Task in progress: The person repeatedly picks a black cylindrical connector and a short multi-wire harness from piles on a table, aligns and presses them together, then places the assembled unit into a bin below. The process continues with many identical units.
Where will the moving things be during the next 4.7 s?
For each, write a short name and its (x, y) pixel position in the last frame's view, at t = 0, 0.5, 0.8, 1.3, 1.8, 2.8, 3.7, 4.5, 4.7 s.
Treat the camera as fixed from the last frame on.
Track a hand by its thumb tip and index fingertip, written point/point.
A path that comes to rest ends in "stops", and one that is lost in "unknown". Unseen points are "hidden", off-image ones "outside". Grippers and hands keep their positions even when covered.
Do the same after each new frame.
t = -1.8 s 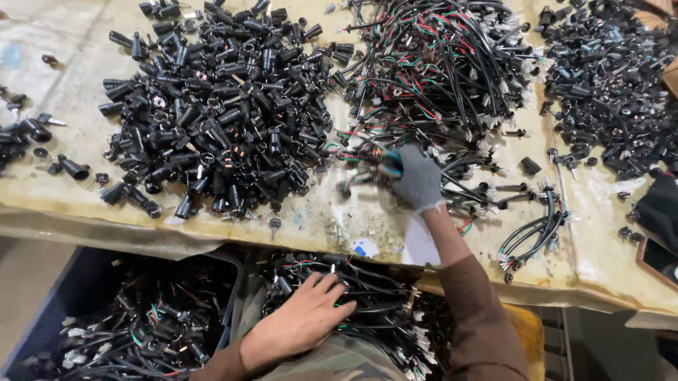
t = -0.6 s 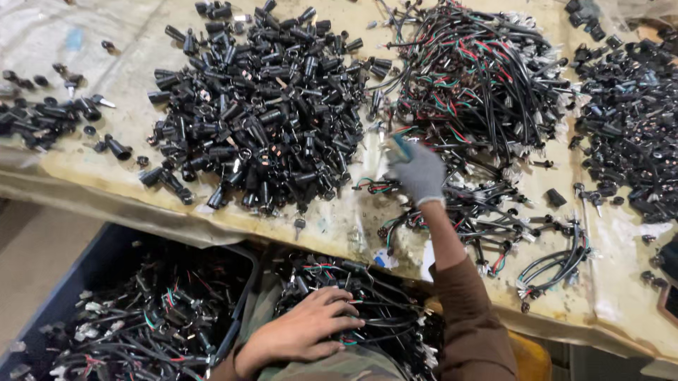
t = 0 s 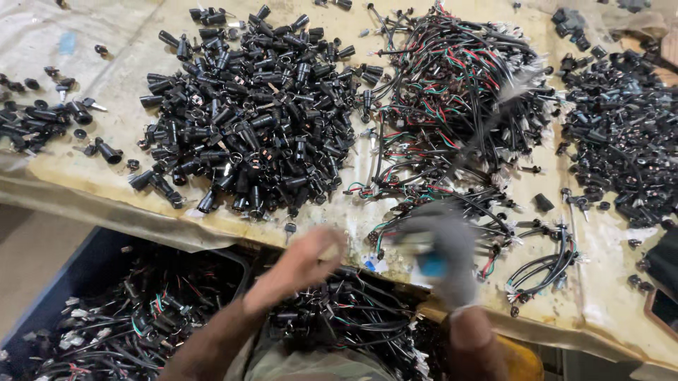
blue and yellow pliers: (426, 256) (377, 206) (350, 231) (357, 233) (390, 297) (458, 304) (362, 245) (400, 247) (506, 289)
black cylindrical connector: hidden hidden (332, 186) (346, 254) (354, 299) (321, 362) hidden hidden hidden
black cylindrical connector: hidden hidden hidden hidden hidden hidden hidden (330, 234) (322, 254)
short wire harness: (498, 111) (411, 170) (390, 190) (389, 202) (350, 247) (370, 376) hidden hidden hidden
left hand: (340, 257)/(346, 244) (329, 166)/(328, 152) (339, 195)/(336, 180) (359, 272)/(360, 253) (358, 319)/(358, 299) (324, 375)/(350, 361) (310, 225)/(307, 209) (334, 244)/(328, 227) (337, 268)/(335, 246)
right hand: (405, 236)/(409, 230) (370, 214)/(377, 204) (356, 236)/(357, 222) (355, 239)/(360, 228) (362, 299)/(365, 286) (417, 299)/(421, 291) (369, 253)/(360, 234) (391, 238)/(393, 234) (449, 254)/(451, 253)

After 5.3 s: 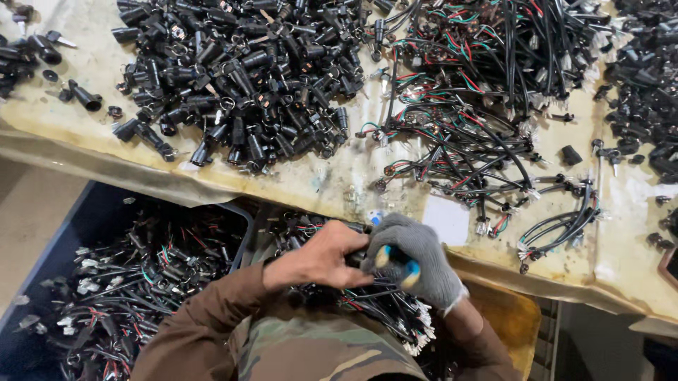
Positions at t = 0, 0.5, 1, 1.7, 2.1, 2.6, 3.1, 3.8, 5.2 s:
blue and yellow pliers: (395, 264) (404, 271) (371, 268) (462, 295) (404, 166) (364, 198) (364, 196) (498, 235) (438, 267)
black cylindrical connector: (357, 258) (359, 268) (336, 264) (362, 281) hidden hidden hidden hidden hidden
black cylindrical connector: hidden hidden hidden hidden hidden (314, 140) (340, 185) (354, 221) (356, 259)
short wire harness: (371, 249) (358, 226) (323, 212) (357, 243) hidden hidden hidden hidden hidden
short wire harness: hidden hidden hidden hidden hidden (417, 160) (411, 165) (461, 163) (388, 208)
left hand: (369, 272)/(369, 254) (369, 287)/(365, 259) (347, 279)/(337, 262) (362, 310)/(366, 289) (328, 300)/(361, 274) (322, 151)/(312, 130) (354, 193)/(350, 185) (372, 236)/(371, 224) (369, 270)/(363, 256)
right hand: (384, 270)/(389, 254) (377, 272)/(383, 259) (350, 259)/(358, 252) (434, 305)/(415, 292) (388, 162)/(391, 153) (365, 205)/(368, 184) (362, 208)/(361, 182) (438, 206)/(450, 200) (397, 267)/(402, 255)

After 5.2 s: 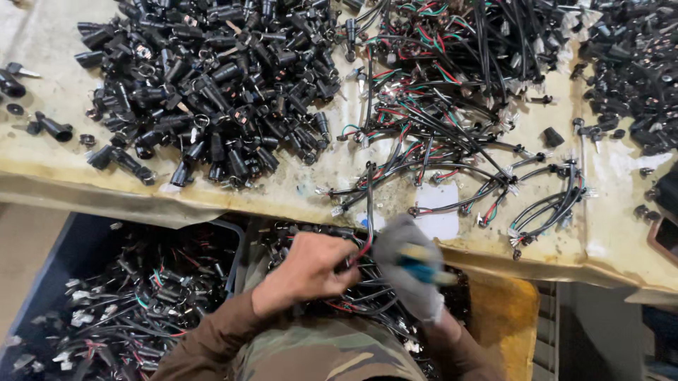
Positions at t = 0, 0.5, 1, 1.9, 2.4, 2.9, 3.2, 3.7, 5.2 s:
blue and yellow pliers: (421, 266) (434, 295) (433, 203) (393, 209) (466, 208) (411, 211) (400, 207) (504, 200) (391, 264)
black cylindrical connector: (343, 265) (358, 290) hidden hidden hidden hidden hidden hidden hidden
black cylindrical connector: hidden hidden hidden hidden hidden hidden hidden (319, 141) (356, 256)
short wire harness: (370, 212) (380, 229) (400, 268) hidden hidden hidden hidden hidden hidden
short wire harness: hidden hidden hidden (373, 179) (360, 164) (478, 180) hidden hidden hidden
short wire harness: hidden hidden hidden hidden hidden hidden hidden (566, 108) (340, 198)
left hand: (357, 274)/(350, 261) (367, 287)/(364, 276) (342, 299)/(368, 290) (338, 194)/(344, 177) (335, 192)/(330, 180) (463, 193)/(452, 185) (442, 200)/(437, 190) (312, 137)/(321, 130) (363, 279)/(359, 259)
right hand: (380, 269)/(386, 257) (410, 298)/(401, 292) (419, 207)/(428, 196) (394, 211)/(397, 192) (438, 194)/(450, 191) (401, 204)/(407, 194) (400, 201)/(406, 190) (472, 191)/(484, 185) (372, 270)/(375, 251)

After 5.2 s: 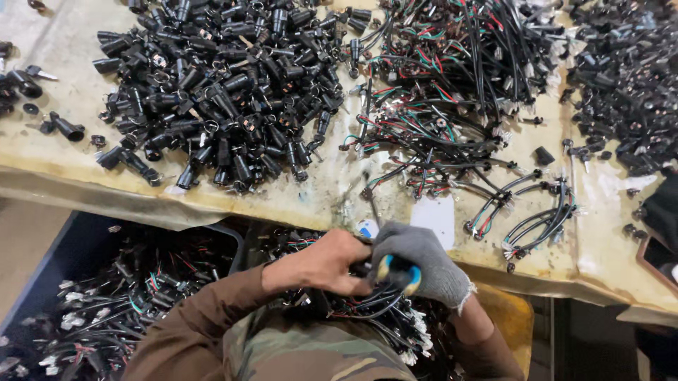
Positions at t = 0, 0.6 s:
blue and yellow pliers: (397, 274) (458, 293)
black cylindrical connector: (361, 267) (374, 314)
short wire harness: (349, 210) (386, 242)
left hand: (368, 289)/(364, 270) (382, 320)/(379, 301)
right hand: (378, 280)/(381, 261) (469, 315)/(439, 307)

